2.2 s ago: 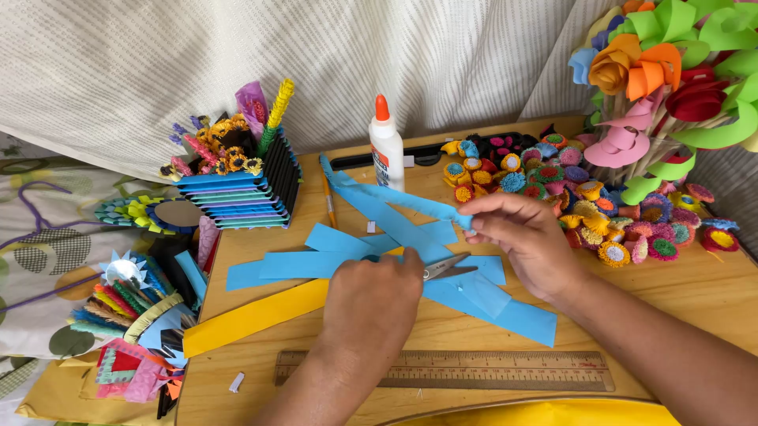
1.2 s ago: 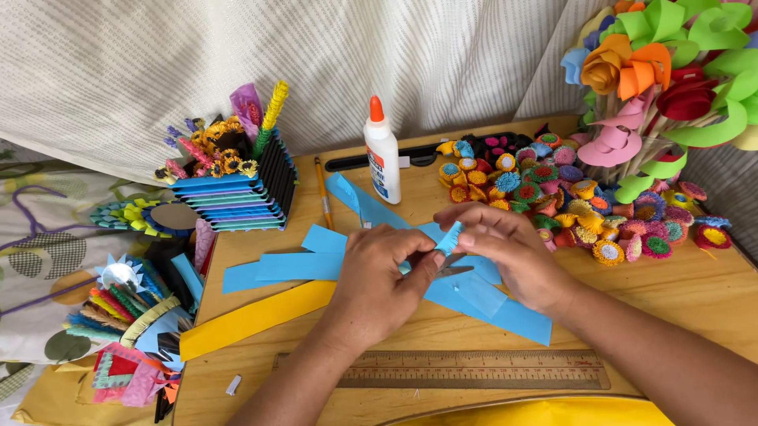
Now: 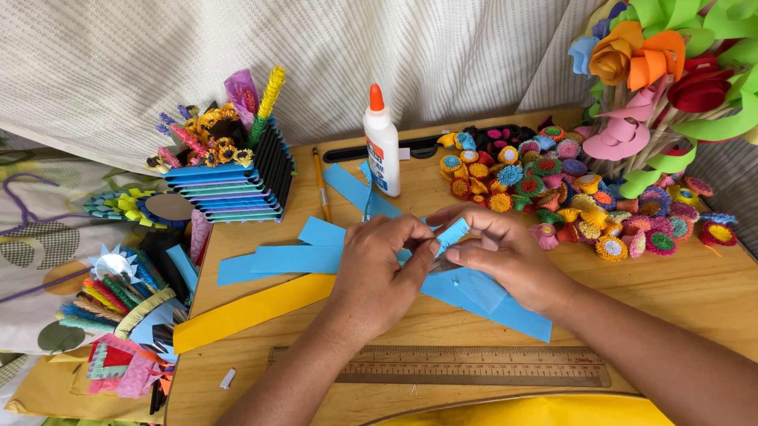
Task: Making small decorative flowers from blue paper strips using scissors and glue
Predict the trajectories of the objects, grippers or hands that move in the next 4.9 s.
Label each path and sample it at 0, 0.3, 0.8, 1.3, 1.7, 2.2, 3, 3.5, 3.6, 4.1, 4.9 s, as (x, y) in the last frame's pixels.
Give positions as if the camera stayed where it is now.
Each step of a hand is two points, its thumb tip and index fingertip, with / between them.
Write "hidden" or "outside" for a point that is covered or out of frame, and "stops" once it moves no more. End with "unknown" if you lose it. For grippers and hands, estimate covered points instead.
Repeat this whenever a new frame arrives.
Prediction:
fringed blue paper strip: (374, 204) (374, 204) (367, 203) (367, 202) (364, 203) (359, 204) (361, 204) (365, 204) (367, 205) (422, 225) (436, 242)
left hand: (431, 244)/(430, 252) (430, 245)/(429, 254) (432, 250)/(427, 249) (425, 250)/(426, 250) (437, 254)/(429, 253) (423, 247)/(420, 251) (429, 256)/(425, 254) (425, 249)/(428, 249) (424, 248)/(426, 251) (400, 226)/(406, 237) (416, 244)/(419, 253)
right hand: (445, 256)/(450, 255) (449, 249)/(450, 251) (444, 255)/(460, 264) (450, 246)/(463, 258) (444, 254)/(440, 252) (456, 239)/(440, 208) (440, 257)/(436, 251) (436, 256)/(430, 250) (437, 257)/(430, 252) (466, 218)/(466, 222) (442, 246)/(439, 240)

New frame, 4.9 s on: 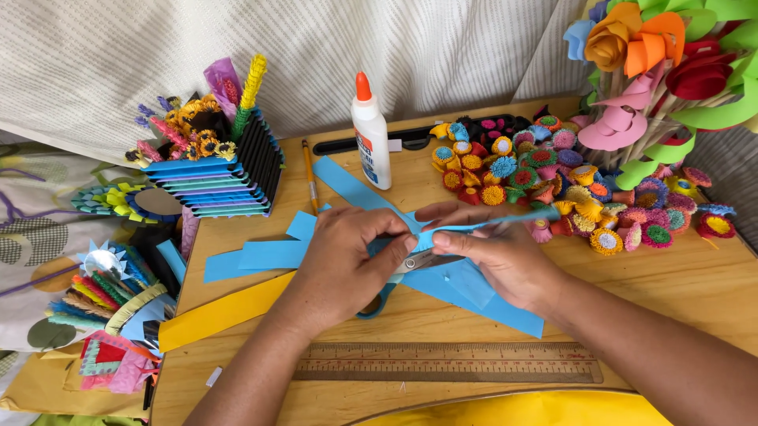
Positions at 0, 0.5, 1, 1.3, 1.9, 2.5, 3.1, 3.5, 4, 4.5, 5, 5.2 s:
fringed blue paper strip: (426, 237) (420, 233) (428, 224) (455, 230) (481, 220) (473, 218) (484, 210) (500, 216) (510, 223) (504, 216) (424, 217) (409, 206)
left hand: (406, 239)/(409, 248) (394, 236)/(406, 240) (386, 226)/(397, 239) (411, 238)/(415, 248) (402, 239)/(409, 248) (413, 253)/(411, 248) (410, 245)/(409, 256) (408, 243)/(411, 253) (411, 242)/(412, 257) (400, 246)/(410, 257) (302, 236)/(323, 243) (272, 209)/(281, 215)
right hand: (433, 241)/(431, 234) (447, 222)/(440, 219) (450, 221)/(454, 227) (441, 242)/(432, 231) (447, 232)/(443, 226) (435, 247)/(425, 234) (431, 250)/(430, 236) (433, 254)/(432, 244) (434, 255)/(429, 243) (447, 243)/(428, 223) (484, 188)/(469, 166) (480, 192)/(467, 176)

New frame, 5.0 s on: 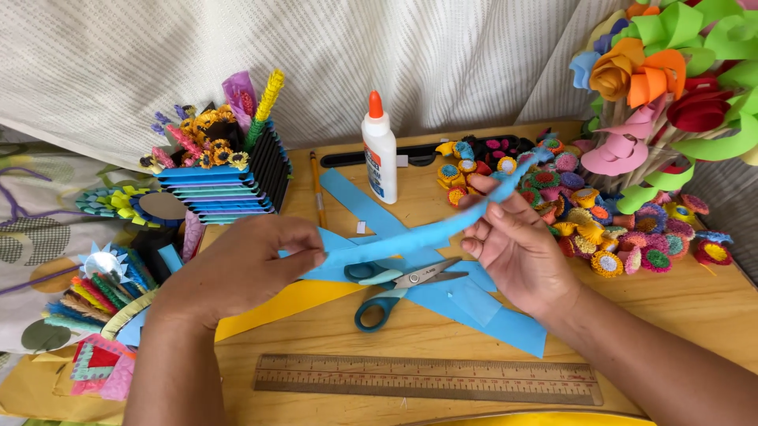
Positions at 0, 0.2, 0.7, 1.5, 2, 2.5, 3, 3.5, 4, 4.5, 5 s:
fringed blue paper strip: (429, 234) (414, 223) (404, 258) (417, 256) (299, 289) (306, 291) stops
left hand: (307, 249)/(328, 256) (278, 220)/(286, 226) (407, 255)/(409, 227) (404, 254)/(399, 259) (425, 278)/(414, 281) (436, 270)/(425, 271) (427, 269)/(423, 270) (421, 271)/(419, 267) (423, 265)/(420, 274) stops
right hand: (488, 208)/(474, 186) (484, 212)/(472, 196) (437, 274)/(440, 278) (444, 257)/(444, 240) (437, 267)/(432, 255) (433, 273)/(427, 262) (435, 269)/(438, 263) (452, 243)/(437, 242) (446, 263)/(434, 256) (440, 266)/(431, 259) (436, 260)/(430, 259)

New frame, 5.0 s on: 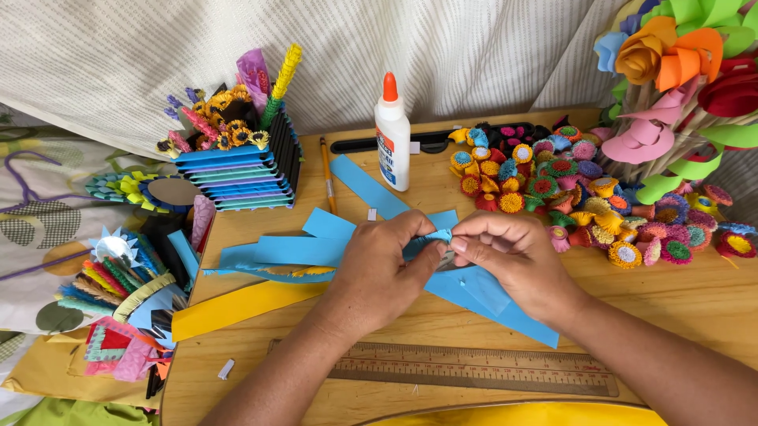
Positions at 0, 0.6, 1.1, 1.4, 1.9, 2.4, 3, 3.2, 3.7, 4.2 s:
right hand: (453, 244)/(446, 243) (453, 240)/(448, 243) (454, 242)/(449, 241) (454, 239)/(450, 240) (452, 239)/(448, 240) (453, 241)/(449, 240) (451, 244)/(450, 241) (450, 245)/(452, 242) (450, 251)/(455, 244) (444, 264)/(450, 243)

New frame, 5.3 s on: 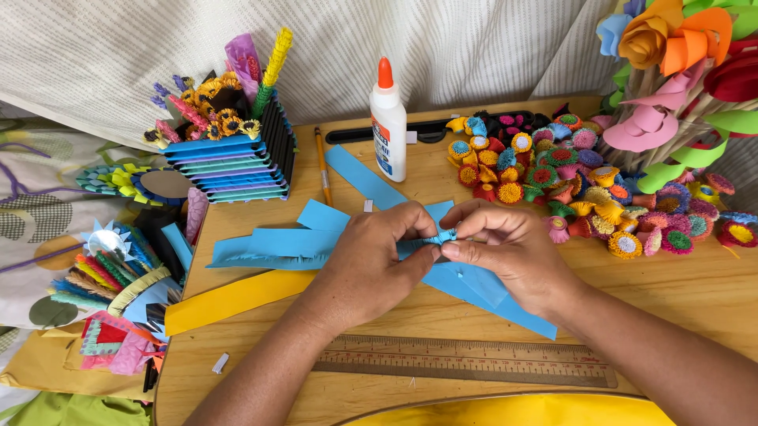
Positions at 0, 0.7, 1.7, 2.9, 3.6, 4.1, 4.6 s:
left hand: (430, 248)/(432, 246) (430, 249)/(440, 239) (446, 244)/(441, 231) (428, 250)/(435, 226) (432, 248)/(439, 231) (432, 243)/(437, 237) (433, 253)/(441, 235)
right hand: (446, 248)/(454, 244) (443, 258)/(458, 247) (447, 245)/(435, 242) (445, 242)/(439, 238) (446, 244)/(444, 242) (445, 246)/(445, 245) (445, 250)/(451, 244)

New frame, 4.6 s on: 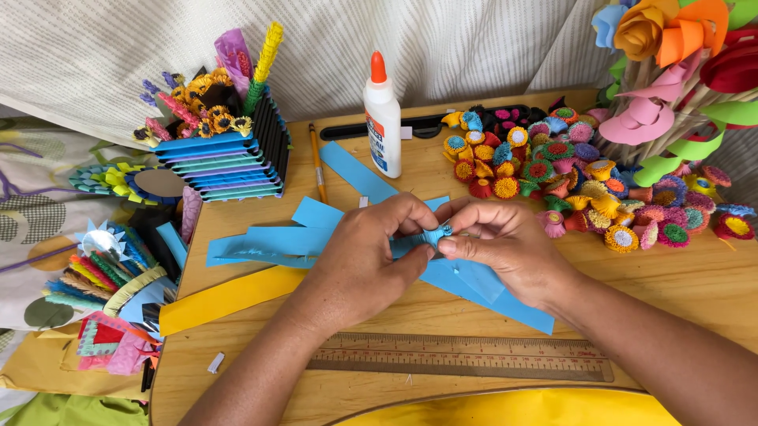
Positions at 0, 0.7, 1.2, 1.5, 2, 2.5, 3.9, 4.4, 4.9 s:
left hand: (428, 250)/(437, 231) (445, 258)/(443, 243) (431, 237)/(435, 237) (423, 241)/(430, 226) (425, 242)/(430, 228) (424, 242)/(431, 209) (431, 251)/(443, 236) (434, 249)/(441, 225) (440, 255)/(444, 222)
right hand: (441, 247)/(447, 241) (436, 257)/(452, 244) (438, 249)/(432, 244) (438, 245)/(434, 242) (436, 245)/(435, 245) (441, 237)/(439, 238) (438, 248)/(441, 242) (444, 246)/(437, 240) (441, 244)/(432, 237)

